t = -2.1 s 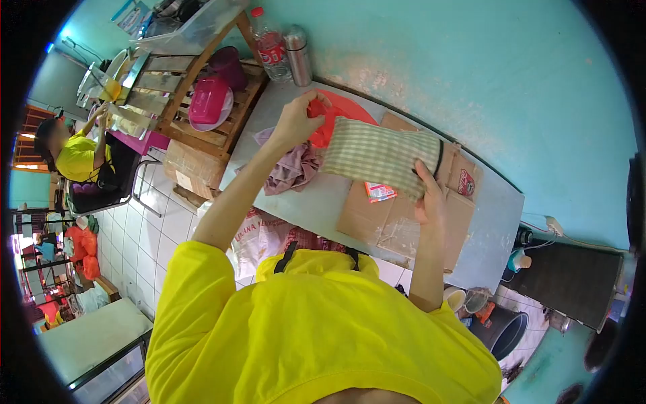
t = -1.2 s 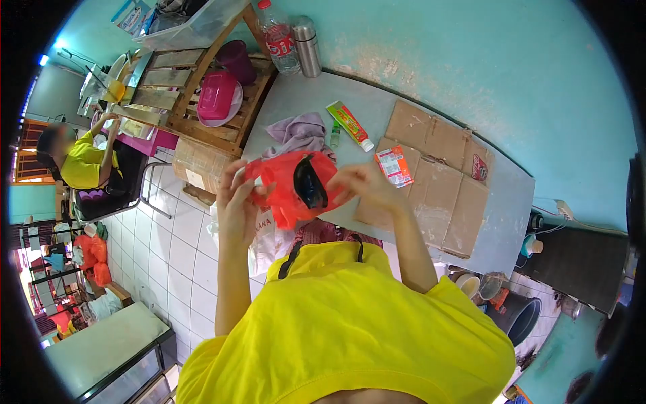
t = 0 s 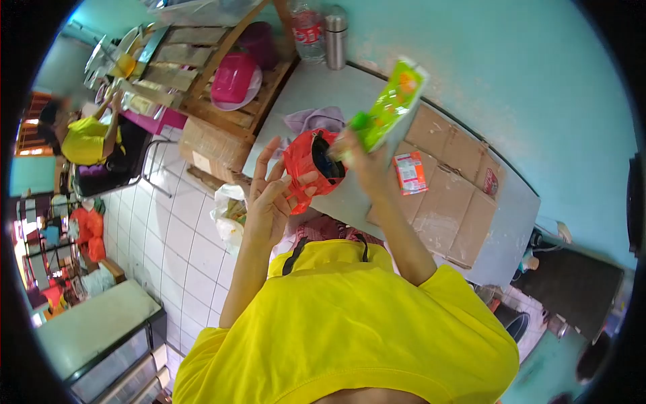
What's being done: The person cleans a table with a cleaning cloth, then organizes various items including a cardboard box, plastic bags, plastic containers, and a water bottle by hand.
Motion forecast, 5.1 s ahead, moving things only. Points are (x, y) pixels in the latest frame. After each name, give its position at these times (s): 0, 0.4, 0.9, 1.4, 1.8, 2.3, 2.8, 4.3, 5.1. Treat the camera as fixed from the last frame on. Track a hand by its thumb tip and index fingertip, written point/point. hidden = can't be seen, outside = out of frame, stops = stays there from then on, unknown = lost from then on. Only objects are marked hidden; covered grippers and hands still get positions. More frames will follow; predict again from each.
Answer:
green checkered pouch: (326, 157) (318, 166) (308, 177) (351, 193) (383, 205) (418, 220) hidden hidden hidden
red plastic bag: (311, 168) (338, 166) (299, 188) (312, 176) (329, 179) (404, 205) (447, 239) (458, 239) (496, 299)
small orange packet: (411, 173) (411, 173) (400, 171) (353, 144) hidden hidden hidden hidden hidden
left hand: (288, 180)/(278, 141) (323, 178)/(306, 132) (286, 179)/(274, 139) (299, 169)/(299, 132) (331, 179)/(331, 138) (391, 190)/(391, 142) (401, 194)/(395, 191) (457, 225)/(464, 219) (493, 278)/(493, 273)
right hand: (345, 133)/(346, 133) (329, 174)/(333, 154) (394, 180)/(409, 164) (360, 147)/(367, 129) (320, 192)/(318, 177) (406, 200)/(407, 194) (446, 246)/(450, 241) (448, 242)/(466, 224) (495, 306)/(509, 303)

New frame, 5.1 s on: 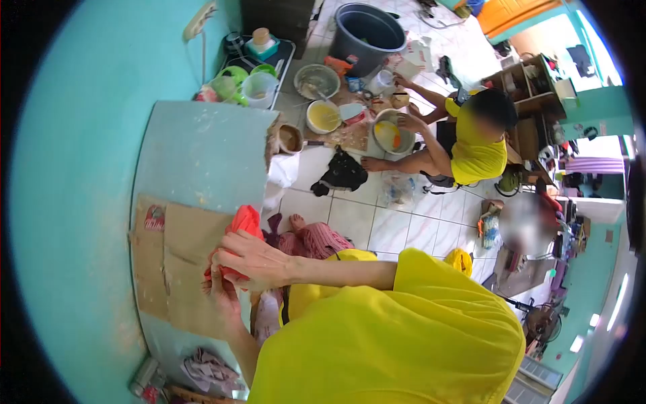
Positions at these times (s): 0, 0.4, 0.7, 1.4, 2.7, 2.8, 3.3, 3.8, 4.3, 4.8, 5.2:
red plastic bag: (238, 242) (285, 195) (331, 147) (352, 129) (371, 122) (379, 114) (386, 112) (367, 92) (331, 142) (280, 310) (261, 370)
left hand: (212, 269)/(210, 257) (265, 194)/(264, 188) (301, 157)/(297, 152) (331, 144)/(327, 139) (334, 127)/(321, 125) (354, 108)/(341, 108) (367, 105)/(353, 108) (319, 103)/(319, 99) (326, 142)/(327, 131) (244, 321)/(234, 309) (247, 367)/(246, 360)
right hand: (235, 282)/(221, 259) (290, 209)/(277, 196) (327, 158)/(317, 154) (349, 133)/(332, 134) (372, 112)/(358, 108) (373, 108)/(360, 100) (374, 104)/(366, 92) (389, 87)/(390, 72) (351, 155)/(335, 154) (274, 301)/(252, 301) (254, 359)/(236, 378)

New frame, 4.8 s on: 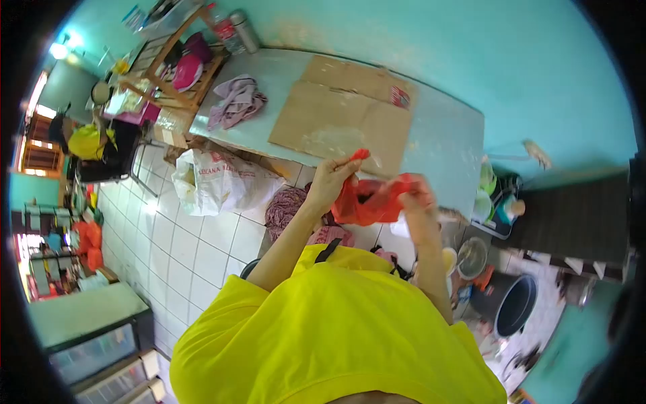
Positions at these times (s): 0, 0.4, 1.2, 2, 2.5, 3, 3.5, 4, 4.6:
red plastic bag: (370, 200) (293, 165) (298, 117) (283, 114) (296, 96) (286, 95) (316, 78) (263, 65) (240, 79)
lilac cleaning cloth: (237, 101) (237, 101) (237, 101) (237, 101) (280, 87) (190, 136) (242, 166) (204, 194) (184, 171)
left hand: (357, 162)/(365, 157) (292, 145)/(300, 147) (280, 102)/(277, 96) (250, 88)/(248, 78) (284, 86)/(289, 76) (189, 137)/(183, 133) (237, 170)/(238, 166) (193, 189)/(192, 190) (172, 173)/(173, 171)
right hand: (398, 198)/(400, 180) (299, 156)/(284, 129) (290, 97)/(283, 94) (285, 97)/(281, 91) (302, 90)/(298, 85) (293, 81)/(289, 77) (322, 68)/(317, 64) (260, 52)/(260, 47) (197, 77)/(203, 79)

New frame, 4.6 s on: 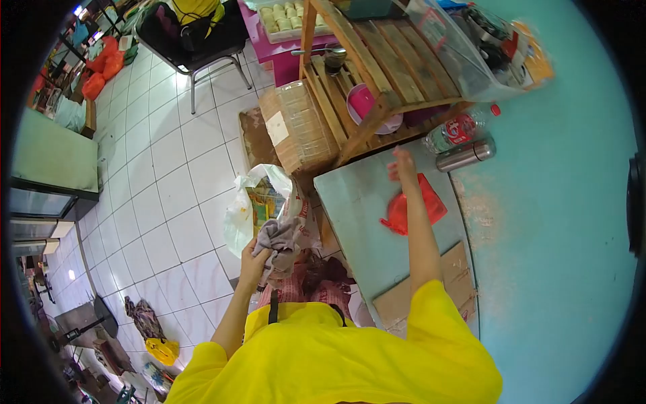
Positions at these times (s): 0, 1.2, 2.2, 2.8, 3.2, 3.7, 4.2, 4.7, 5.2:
lilac cleaning cloth: (280, 243) (345, 218) hidden (325, 319) (244, 269) (287, 279) (316, 258) (347, 254) (380, 217)
pink plastic container: (364, 102) (394, 149) (322, 243) (402, 238) (369, 212) (294, 222) (326, 198) (361, 200) (397, 169)
white plate: (374, 111) (390, 160) (298, 231) (337, 277) (261, 216) (302, 228) (331, 203) (365, 206) (401, 176)
dark purple cup: (426, 110) (426, 110) (426, 110) (426, 110) (426, 110) (426, 110) (426, 116) (425, 124) (453, 184)
left hand: (270, 250)/(270, 239) (361, 172)/(359, 173) (276, 259)/(279, 240) (332, 317)/(320, 282) (242, 259)/(245, 241) (280, 253)/(288, 246) (309, 235)/(312, 231) (348, 227)/(352, 226) (393, 196)/(395, 207)
right hand: (395, 150)/(393, 154) (414, 168)/(411, 171) (302, 284)/(345, 218) (418, 280)/(405, 235) (390, 248)/(363, 218) (305, 244)/(335, 203) (425, 107)/(445, 90) (427, 119)/(441, 98) (455, 183)/(469, 167)

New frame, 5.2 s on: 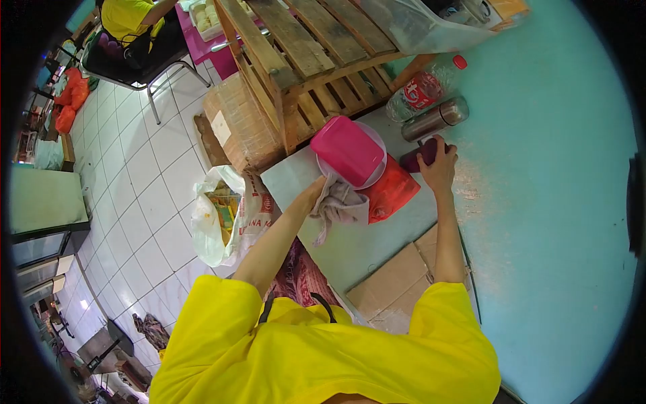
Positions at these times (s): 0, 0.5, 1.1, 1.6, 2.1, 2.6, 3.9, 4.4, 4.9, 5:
red plastic bag: (392, 190) (387, 194) (406, 216) (391, 187) (378, 188) stops
lilac cleaning cloth: (339, 205) (350, 185) (356, 186) (330, 226) (253, 301) hidden hidden (183, 224) (266, 94) (267, 96)
pink plastic container: (347, 150) (367, 136) (376, 140) stops
white plate: (352, 158) (371, 144) (376, 150) (361, 151) (361, 151) (361, 151) (361, 151) (361, 151) (361, 151) hidden
large white plastic bag with red lettering: (230, 215) (230, 215) (230, 215) (230, 215) (230, 215) (230, 215) (211, 219) (196, 207) stops
left hand: (346, 182)/(352, 193) (352, 158)/(357, 168) (357, 161)/(356, 169) (344, 197)/(348, 204) (261, 283)/(258, 283) (266, 252)/(260, 255) (182, 257)/(184, 254) (169, 208)/(175, 198) (201, 143)/(208, 137) (204, 146)/(213, 143)
right hand: (421, 156)/(436, 135) (378, 213)/(386, 194) (424, 223)/(428, 215) (397, 196)/(409, 193) (300, 226)/(302, 210) (293, 232)/(291, 212) (248, 186)/(251, 187) (193, 174)/(172, 189) (263, 86)/(283, 71) (267, 87)/(284, 73)

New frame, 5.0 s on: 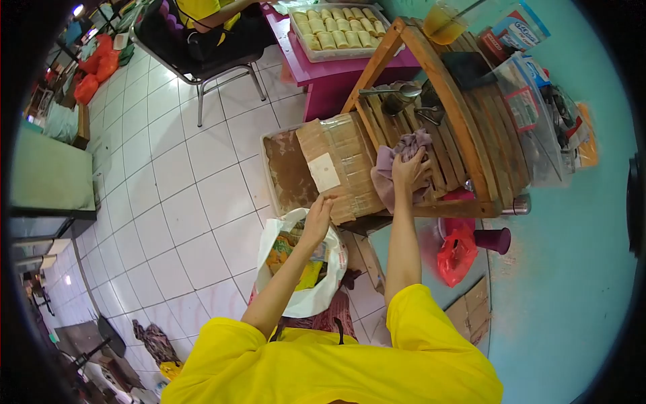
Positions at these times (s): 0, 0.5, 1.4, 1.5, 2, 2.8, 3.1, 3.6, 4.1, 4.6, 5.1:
lilac cleaning cloth: (401, 165) (336, 124) (302, 149) (322, 165) (520, 157) (530, 171) (497, 163) (350, 266) (284, 213) (232, 223) (356, 307)
left hand: (329, 201)/(334, 196) (272, 186)/(279, 182) (240, 194)/(246, 191) (241, 189)/(248, 186) (371, 109)/(380, 78) (456, 76)/(445, 35) (456, 78)/(447, 39) (365, 160)/(375, 147) (250, 253)/(254, 250) (233, 227)/(244, 226) (351, 267)/(353, 269)
right hand: (404, 157)/(422, 149) (343, 141)/(346, 119) (308, 171)/(308, 156) (320, 180)/(319, 166) (546, 150)/(547, 129) (546, 157)/(534, 135) (506, 176)/(495, 150) (363, 248)/(349, 222) (276, 207)/(276, 198) (243, 226)/(244, 207) (360, 313)/(369, 307)

